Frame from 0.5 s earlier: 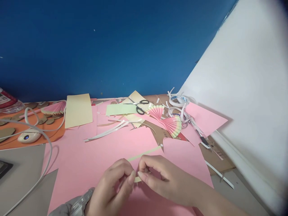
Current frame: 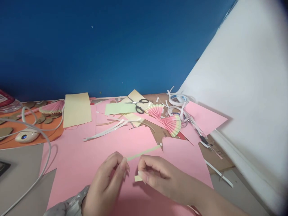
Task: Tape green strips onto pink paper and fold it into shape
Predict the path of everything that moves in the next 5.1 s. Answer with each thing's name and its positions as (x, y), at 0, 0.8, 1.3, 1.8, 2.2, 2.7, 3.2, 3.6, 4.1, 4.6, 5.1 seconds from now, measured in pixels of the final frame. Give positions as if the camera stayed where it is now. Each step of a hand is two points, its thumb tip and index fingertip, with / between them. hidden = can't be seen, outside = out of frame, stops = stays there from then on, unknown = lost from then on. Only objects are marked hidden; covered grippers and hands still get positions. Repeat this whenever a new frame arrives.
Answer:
pale yellow paper strip: (138, 178) (136, 172) (130, 162) (132, 167) (136, 164) stops
pink paper sheet with green strip edge: (145, 197) (149, 202) (149, 190) (149, 187) (147, 188) (148, 189) stops
left hand: (125, 160)/(127, 174) (128, 164)/(122, 171) (132, 166)/(129, 173) (133, 170)/(132, 175) (133, 169)/(126, 178) (132, 171)/(124, 179) (132, 170)/(124, 179) (132, 169)/(124, 178) (130, 169)/(122, 177) (131, 168)/(124, 178) (129, 170)/(124, 179)
right hand: (140, 172)/(147, 180) (137, 167)/(142, 175) (134, 159)/(130, 164) (135, 166)/(142, 171) (135, 164)/(140, 172) stops

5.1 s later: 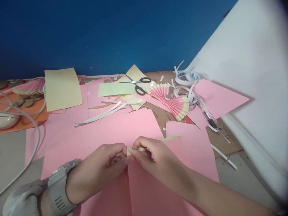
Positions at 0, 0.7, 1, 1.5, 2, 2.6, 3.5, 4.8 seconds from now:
left hand: (128, 157)/(121, 167) (127, 157)/(120, 167) (129, 157)/(122, 167) (127, 155)/(122, 169) (130, 149)/(122, 164) (128, 146)/(119, 164) (127, 198)/(128, 157) (124, 201)/(126, 157)
right hand: (135, 151)/(139, 159) (135, 150)/(138, 159) (135, 149)/(138, 158) (136, 148)/(141, 158) (137, 146)/(143, 160) (145, 151)/(137, 151) (147, 150)/(158, 159) (148, 150)/(156, 154)

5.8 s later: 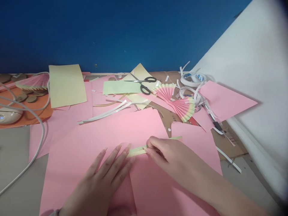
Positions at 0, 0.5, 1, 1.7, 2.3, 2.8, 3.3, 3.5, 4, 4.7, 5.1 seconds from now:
pale yellow paper strip: (139, 152) (138, 152) (138, 152) (138, 152) (140, 152) (146, 151) (149, 150) (151, 148) (147, 152) (145, 151) (147, 150)
left hand: (130, 203)/(133, 159) (131, 206)/(134, 161) (132, 206)/(133, 161) (131, 201)/(132, 155) (134, 184)/(139, 153) (145, 185)/(145, 149) (144, 187)/(144, 149) (143, 187)/(142, 150) (141, 188)/(149, 157) (143, 190)/(150, 157) (144, 193)/(145, 155)
right hand: (153, 147)/(163, 157) (153, 148)/(163, 156) (153, 148)/(163, 157) (153, 149)/(161, 159) (151, 149)/(159, 159) (156, 148)/(164, 158) (159, 151)/(169, 160) (165, 148)/(172, 158) (160, 150)/(170, 158) (158, 147)/(171, 156) (158, 147)/(168, 156)

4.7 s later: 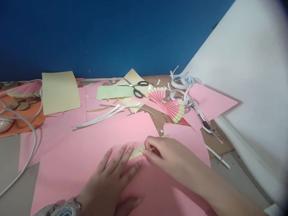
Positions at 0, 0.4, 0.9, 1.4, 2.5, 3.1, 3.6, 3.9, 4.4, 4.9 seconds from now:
pale yellow paper strip: (139, 154) (140, 152) (140, 152) (140, 152) (142, 151) (144, 153) (138, 155) (139, 154) (144, 152) (146, 151)
pink paper sheet with green strip edge: (151, 186) (151, 186) (151, 186) (151, 186) (151, 186) (150, 188) (149, 187) (149, 187) (149, 187) (146, 182)
left hand: (137, 193)/(143, 159) (137, 196)/(139, 158) (136, 196)/(137, 157) (137, 197)/(137, 157) (143, 194)/(140, 152) (140, 197)/(139, 157) (139, 198)/(142, 160) (140, 199)/(140, 158) (141, 197)/(140, 154) (142, 199)/(139, 155)
right hand: (150, 149)/(162, 157) (150, 148)/(159, 157) (151, 147)/(159, 157) (151, 147)/(160, 157) (151, 147)/(161, 157) (153, 153)/(162, 164) (151, 152)/(160, 163) (150, 152)/(160, 162) (151, 152)/(159, 161) (158, 144)/(167, 154)

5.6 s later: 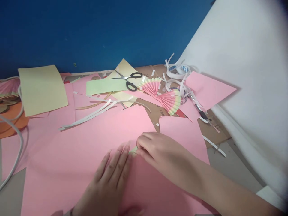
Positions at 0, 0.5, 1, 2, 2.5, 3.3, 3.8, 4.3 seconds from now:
pale yellow paper strip: (134, 154) (135, 152) (135, 153) (139, 150) (139, 150) (137, 152) (136, 152) (138, 150)
left hand: (137, 204)/(133, 157) (138, 202)/(135, 157) (140, 208)/(134, 158) (140, 208)/(136, 158) (141, 204)/(135, 156) (140, 200)/(138, 156) (143, 199)/(139, 156) (140, 199)/(138, 155)
right hand: (144, 149)/(149, 158) (146, 148)/(146, 158) (146, 149)/(151, 159) (151, 141)/(158, 149) (148, 145)/(156, 153) (146, 143)/(153, 156) (149, 146)/(155, 159) (168, 152)/(157, 150)

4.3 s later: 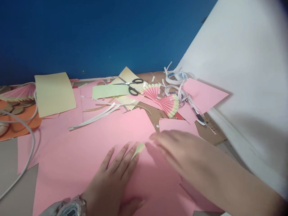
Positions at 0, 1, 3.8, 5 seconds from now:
pale yellow paper strip: (140, 149) (136, 153) hidden (159, 194)
pink paper sheet with green strip edge: (143, 180) (144, 179) (131, 155) (129, 167)
right hand: (167, 150)/(157, 148) (150, 162)/(140, 147) (149, 133)/(138, 121) (89, 120)/(87, 116)

